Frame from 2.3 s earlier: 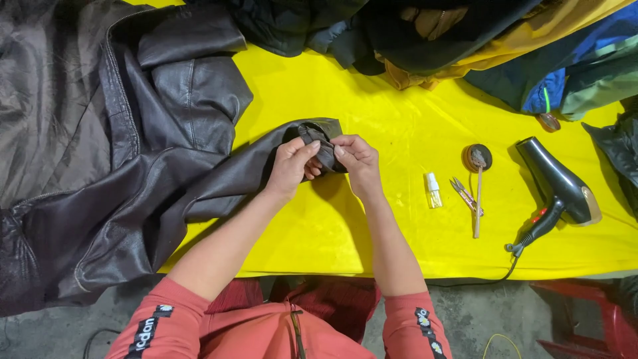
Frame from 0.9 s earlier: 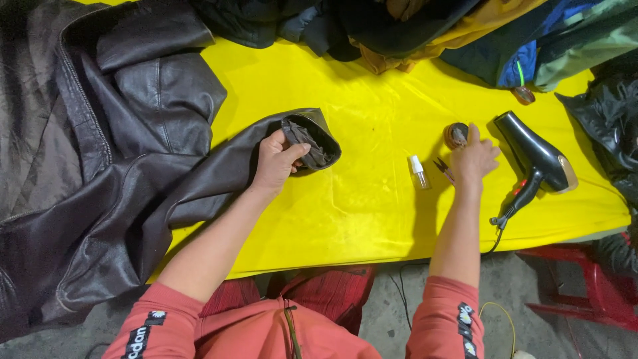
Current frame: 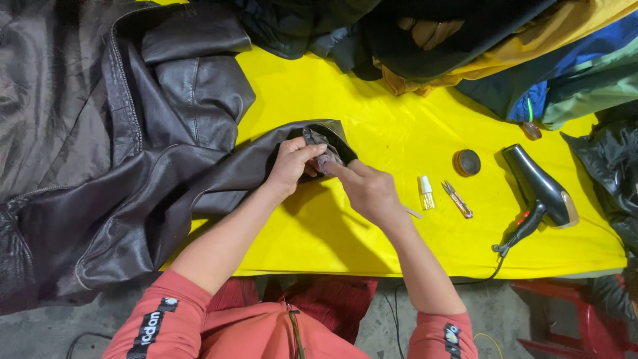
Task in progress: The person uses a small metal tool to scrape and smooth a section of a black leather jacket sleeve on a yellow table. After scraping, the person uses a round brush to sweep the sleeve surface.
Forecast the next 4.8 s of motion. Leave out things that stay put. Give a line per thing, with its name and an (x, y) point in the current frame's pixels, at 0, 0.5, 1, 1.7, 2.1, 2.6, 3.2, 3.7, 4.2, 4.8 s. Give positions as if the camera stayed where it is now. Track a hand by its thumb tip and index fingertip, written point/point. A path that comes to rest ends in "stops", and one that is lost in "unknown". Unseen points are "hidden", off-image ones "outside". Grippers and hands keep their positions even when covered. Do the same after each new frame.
black leather jacket: (152, 165) (153, 163) (158, 164) (156, 160) (152, 161) (156, 161) (158, 160) (160, 161) (163, 159) (159, 153)
round brush with wooden handle: (361, 182) (367, 186) (366, 185) (350, 160) (348, 167) (355, 178) (343, 166) (346, 169) (365, 189) (356, 171)
left hand: (325, 148)/(322, 151) (324, 143)/(320, 150) (325, 144)/(323, 148) (339, 161)/(336, 158) (325, 143)/(322, 158) (322, 140)/(323, 153) (330, 141)/(328, 157) (329, 141)/(327, 159) (322, 135)/(323, 148) (327, 134)/(328, 149)
right hand: (350, 175)/(327, 168) (353, 175)/(337, 170) (353, 173)/(336, 167) (349, 157)/(351, 143) (351, 160)/(341, 152) (338, 167)/(325, 157) (350, 171)/(338, 155) (346, 169)/(338, 147) (356, 182)/(343, 172) (349, 165)/(339, 152)

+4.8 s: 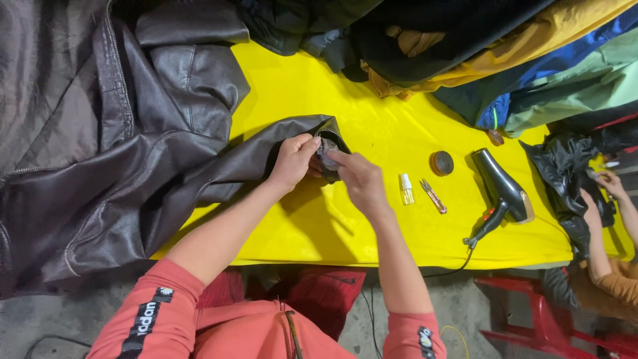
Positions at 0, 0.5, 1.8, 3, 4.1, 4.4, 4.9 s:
round brush with wooden handle: (347, 175) (361, 173) (362, 141) (361, 195) (465, 188) stops
left hand: (318, 138)/(318, 152) (322, 148)/(327, 139) (332, 163)/(333, 152) (327, 157)/(328, 166) (322, 163)/(320, 167) (323, 169)/(323, 165) (316, 152)/(312, 153)
right hand: (340, 169)/(330, 156) (357, 171)/(351, 155) (355, 135)/(353, 120) (342, 177)/(332, 168) (455, 178)/(457, 162) (438, 156)/(452, 141) (325, 138)/(327, 140)

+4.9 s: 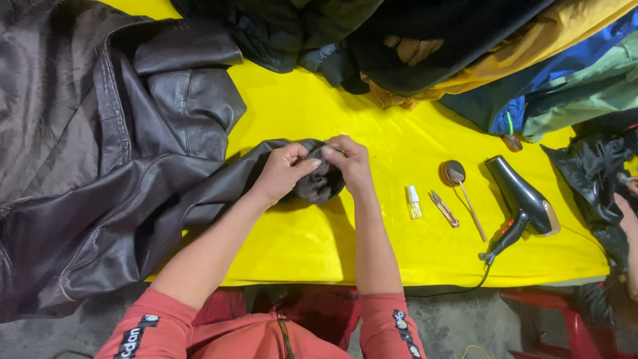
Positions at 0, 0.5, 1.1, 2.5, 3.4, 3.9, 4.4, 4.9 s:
black leather jacket: (142, 172) (138, 168) (140, 168) (142, 167) (148, 154) (132, 162) (129, 173) (140, 170)
small metal thread snips: (444, 208) (444, 208) (444, 208) (444, 208) (444, 208) (433, 199) (441, 191) (306, 148)
left hand: (315, 162)/(310, 163) (318, 184)/(319, 171) (317, 174)/(314, 173) (296, 138)/(295, 150) (313, 158)/(308, 163) (309, 156)/(306, 160) (298, 146)/(294, 155) (297, 142)/(296, 147)
right hand: (323, 148)/(324, 150) (353, 135)/(346, 139) (340, 150)/(338, 150) (321, 147)/(316, 141) (324, 144)/(333, 124) (432, 203)/(436, 192) (442, 199)/(440, 192) (313, 146)/(306, 130)

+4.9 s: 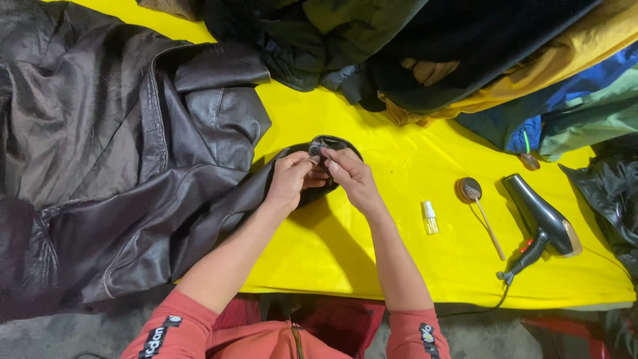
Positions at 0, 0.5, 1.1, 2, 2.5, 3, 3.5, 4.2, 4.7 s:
black leather jacket: (171, 182) (175, 167) (178, 165) (175, 168) (179, 167) (178, 163) (177, 164) (172, 173) (174, 170)
small metal thread snips: (327, 166) (338, 162) (342, 166) (345, 171) (353, 167) (358, 161) (354, 163) (332, 174) (337, 168)
left hand: (317, 159)/(315, 164) (316, 153)/(315, 159) (316, 157)/(318, 163) (322, 164)/(320, 173) (333, 159)/(333, 169) (329, 162)/(332, 172) (329, 161)/(330, 171) (317, 157)/(315, 159) (321, 149)/(316, 161)
right hand: (332, 164)/(326, 148) (330, 171)/(331, 155) (333, 170)/(332, 158) (324, 173)/(336, 164) (331, 167)/(335, 155) (342, 161)/(339, 157) (337, 164)/(334, 166) (327, 183)/(324, 164) (329, 172)/(330, 157)

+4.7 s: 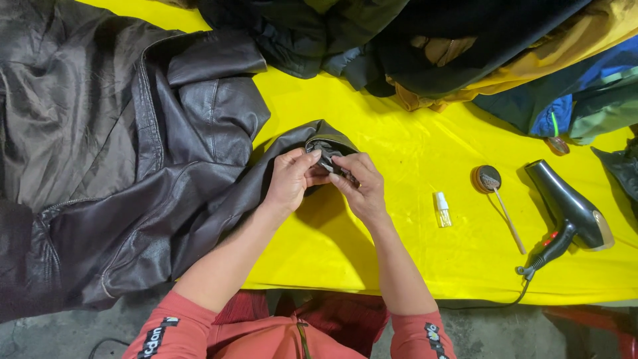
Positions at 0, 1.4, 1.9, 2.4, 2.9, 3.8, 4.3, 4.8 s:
small metal thread snips: (339, 173) (367, 162) (364, 172) (350, 182) (360, 167) (352, 172) (363, 167) (363, 164)
left hand: (323, 149)/(318, 162) (328, 161)/(324, 173) (331, 183)/(332, 172) (317, 188)/(325, 164) (335, 172)/(322, 175) (327, 167)/(327, 177) (336, 180)/(326, 179) (332, 173)/(331, 177)
right hand: (333, 173)/(333, 157) (354, 160)/(351, 151) (347, 166)/(351, 155) (345, 185)/(345, 187) (339, 173)/(338, 172) (337, 168)/(339, 172) (344, 168)/(343, 163) (343, 168)/(345, 159)

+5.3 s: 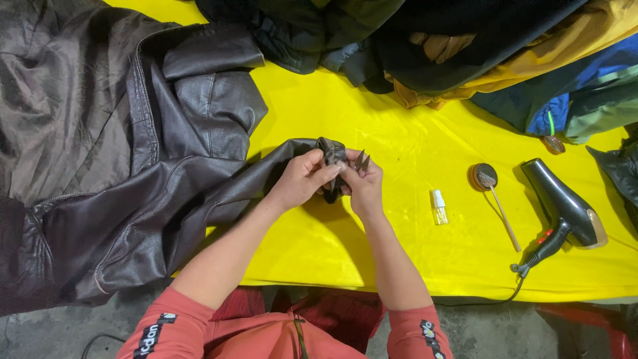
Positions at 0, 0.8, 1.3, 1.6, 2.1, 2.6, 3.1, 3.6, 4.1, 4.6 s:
small metal thread snips: (361, 165) (351, 176) (344, 172) (345, 171) (348, 173) (359, 171) (359, 171) (360, 165) (339, 176) (345, 172)
left hand: (337, 169)/(330, 175) (324, 160)/(321, 169) (324, 161)/(325, 169) (326, 165)/(324, 175) (328, 166)/(327, 176) (331, 175)/(328, 185) (333, 177)/(330, 185) (330, 166)/(323, 181) stops
right hand: (338, 165)/(339, 154) (342, 176)/(338, 158) (338, 170)/(336, 155) (337, 170)/(338, 155) (341, 169)/(339, 157) (338, 169)/(342, 164) (336, 172)/(341, 168) (344, 167)/(343, 166) (333, 177)/(332, 158) (335, 172)/(338, 156)

